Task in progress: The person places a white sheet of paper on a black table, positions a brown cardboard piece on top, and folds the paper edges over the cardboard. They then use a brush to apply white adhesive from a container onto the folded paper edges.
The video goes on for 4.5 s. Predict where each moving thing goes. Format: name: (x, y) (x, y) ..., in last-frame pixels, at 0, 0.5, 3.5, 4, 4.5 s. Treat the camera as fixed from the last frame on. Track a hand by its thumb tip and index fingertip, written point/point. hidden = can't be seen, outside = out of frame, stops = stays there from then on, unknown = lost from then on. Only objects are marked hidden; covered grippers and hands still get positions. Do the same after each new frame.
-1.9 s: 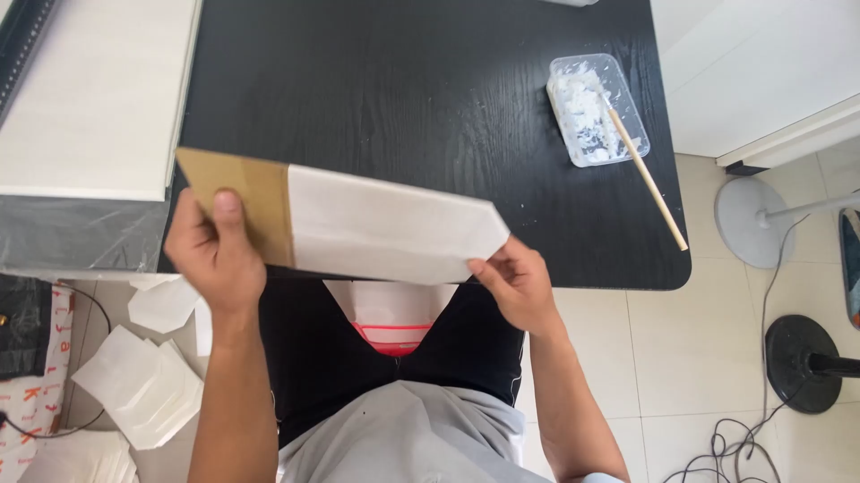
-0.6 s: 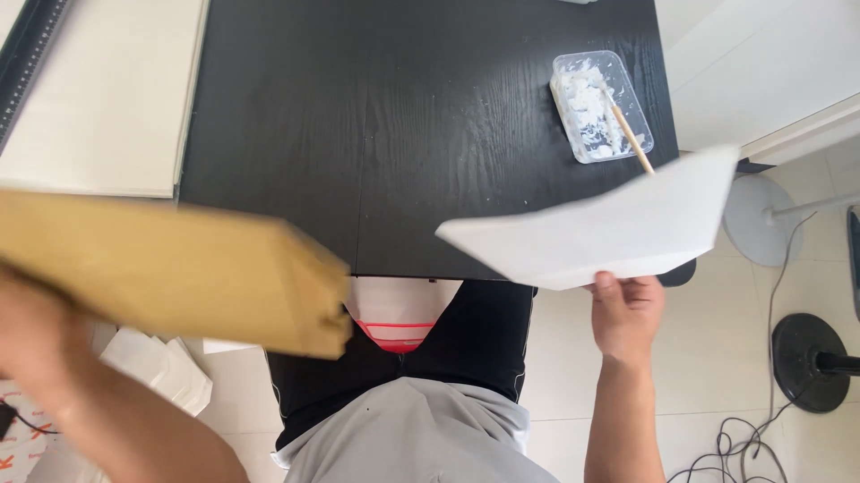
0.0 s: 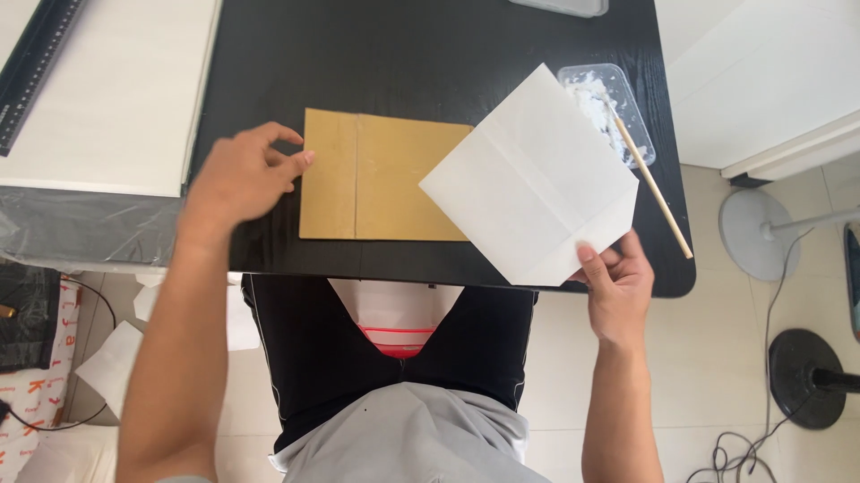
brown cardboard template: (390, 177) (403, 184) (403, 184) (424, 170) (414, 189)
folded white paper bag: (535, 181) (511, 62) outside outside outside
black metal ruler: (35, 67) outside (76, 58) (46, 54) (48, 61)
left hand: (307, 156)/(296, 147) (85, 23)/outside (78, 31)/(78, 13) outside (168, 107)/(150, 90)
right hand: (587, 249)/(613, 212) (559, 110)/(595, 66) outside (297, 174)/(272, 137) (461, 218)/(452, 184)

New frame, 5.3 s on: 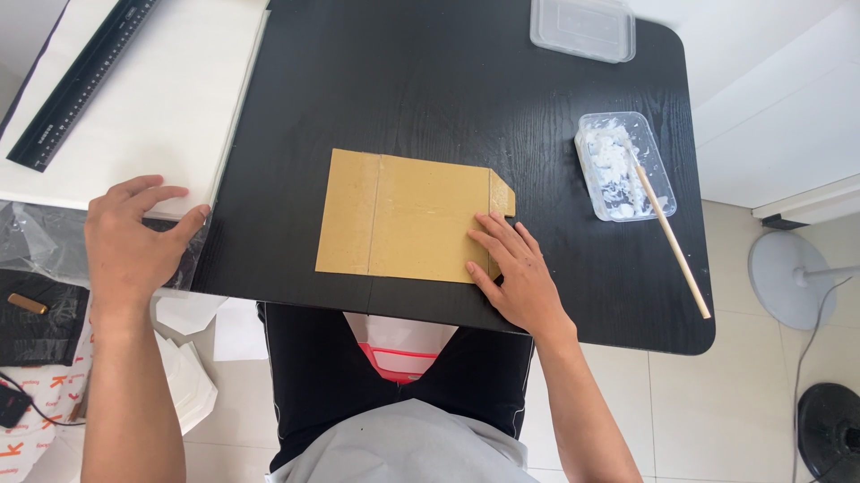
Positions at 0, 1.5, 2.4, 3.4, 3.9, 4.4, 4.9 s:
white paper sheet: (155, 101) (139, 110) (121, 113) (128, 105) (123, 110) (127, 111) (160, 141)
black metal ruler: (83, 78) (83, 78) (83, 78) (83, 78) (83, 78) (67, 73) (62, 73)
left hand: (202, 209)/(185, 195) (167, 188)/(158, 173) (152, 193)/(134, 173) (109, 169)/(109, 166) (37, 164)/outside (8, 149)/(7, 145) (6, 145)/(5, 144)
right hand: (470, 264)/(467, 233) (249, 186)/(232, 169) (170, 152)/(176, 156) (151, 162)/(154, 152) (168, 153)/(168, 160) (179, 152)/(177, 161) (264, 206)/(269, 223)

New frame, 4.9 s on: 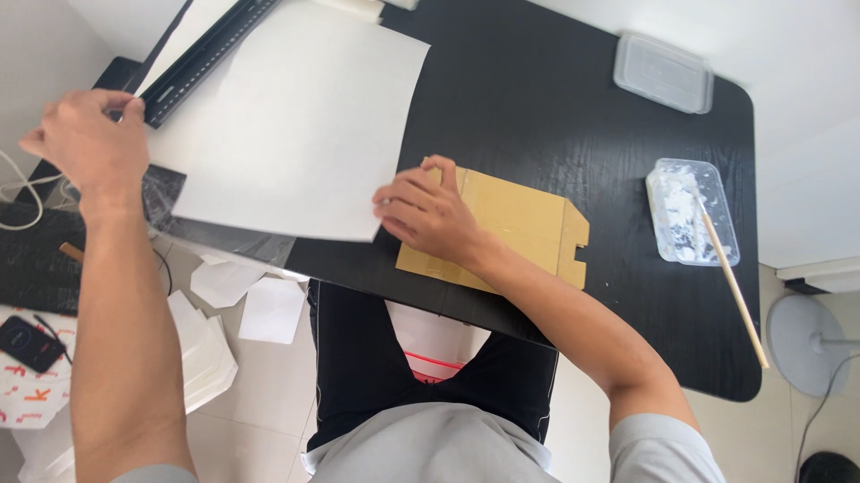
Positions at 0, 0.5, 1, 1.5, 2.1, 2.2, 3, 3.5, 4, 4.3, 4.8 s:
brown cardboard template: (504, 225) (504, 225) (573, 287) (584, 300) (577, 278) (575, 273) (739, 271) (504, 182) (491, 183) (493, 179) (489, 191)
white paper sheet: (296, 127) (412, 211) (487, 240) (519, 228) (520, 229) (515, 224) (533, 236) (529, 265) (518, 260) (530, 220) (530, 220)
black metal ruler: (212, 54) (286, 83) stops
left hand: (135, 109)/(136, 107) (275, 153)/(271, 144) (463, 241)/(451, 217) (471, 223)/(481, 209) (490, 240)/(504, 227) (488, 237)/(502, 223) (491, 246)/(503, 244) (459, 236)/(458, 215) (440, 205)/(444, 193) (468, 170)/(458, 148) (461, 169)/(454, 148)
right hand: (380, 200)/(384, 216) (474, 267)/(474, 273) (539, 331)/(552, 296) (563, 372)/(578, 316) (545, 317)/(564, 283) (529, 347)/(558, 290) (789, 423)/(764, 432) (496, 263)/(494, 228) (539, 186)/(560, 155) (534, 171)/(553, 144) (554, 177)/(564, 166)

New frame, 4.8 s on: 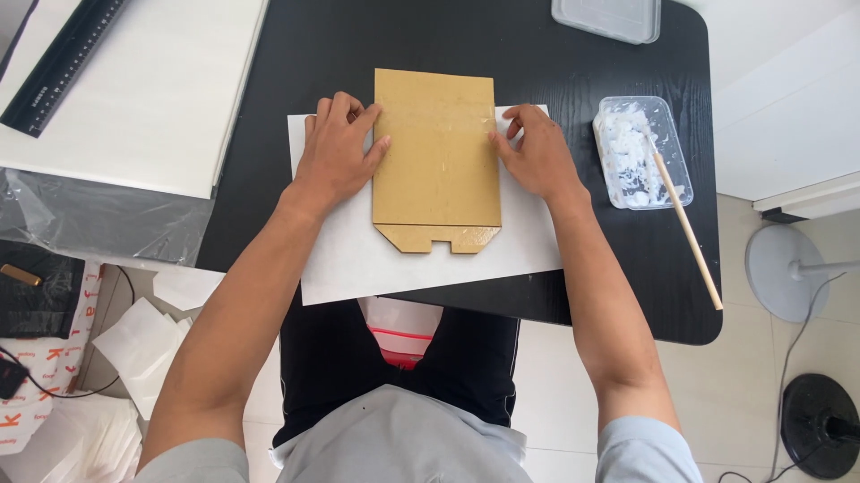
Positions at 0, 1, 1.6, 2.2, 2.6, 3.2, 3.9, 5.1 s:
brown cardboard template: (435, 158) (438, 157) (437, 154) (436, 143) stops
left hand: (386, 138)/(377, 115) (374, 141)/(375, 131) (373, 142)/(370, 143) (369, 145)/(371, 131) (363, 151)/(370, 129) (364, 153)/(371, 128) (362, 151)/(370, 126) (354, 150)/(370, 123)
right hand: (492, 135)/(502, 122) (512, 149)/(499, 134) (500, 155)/(501, 133) (495, 152)/(499, 126) stops

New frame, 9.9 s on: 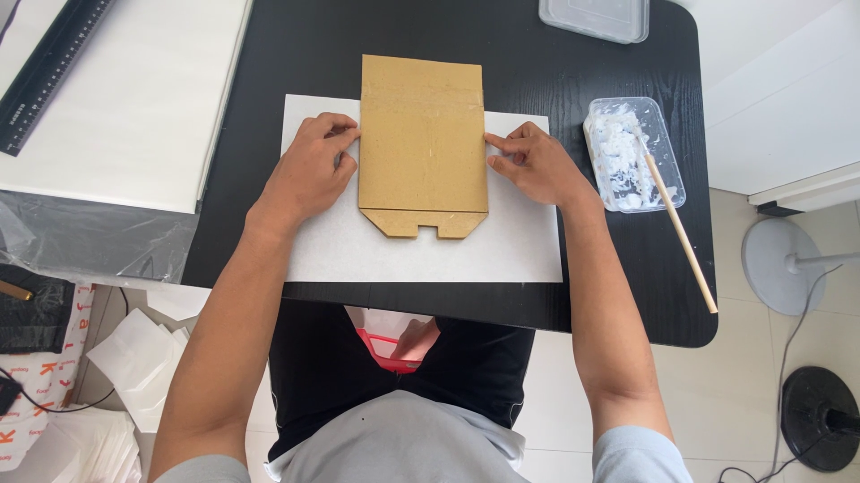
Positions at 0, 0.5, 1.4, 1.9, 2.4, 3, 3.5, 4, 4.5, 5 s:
brown cardboard template: (422, 146) (421, 150) (421, 149) (453, 160) stops
white paper sheet: (419, 193) (419, 193) (419, 193) (419, 193) (419, 196) (444, 205) (435, 200) (434, 198) (439, 203) (442, 202)
left hand: (343, 155)/(356, 136) (343, 155)/(356, 136) (343, 155)/(357, 136) (325, 143)/(288, 117) (324, 147)/(295, 84) (367, 150)/(355, 162) (396, 146)/(394, 118) (416, 148)/(407, 118) (447, 168)/(452, 134) (473, 253)/(479, 214)
right hand: (492, 159)/(491, 137) (490, 159)/(490, 136) (489, 158)/(490, 137) (488, 159)/(504, 113) (492, 161)/(505, 105) (490, 160)/(506, 112) (489, 163)/(498, 123) (484, 165)/(491, 130) stops

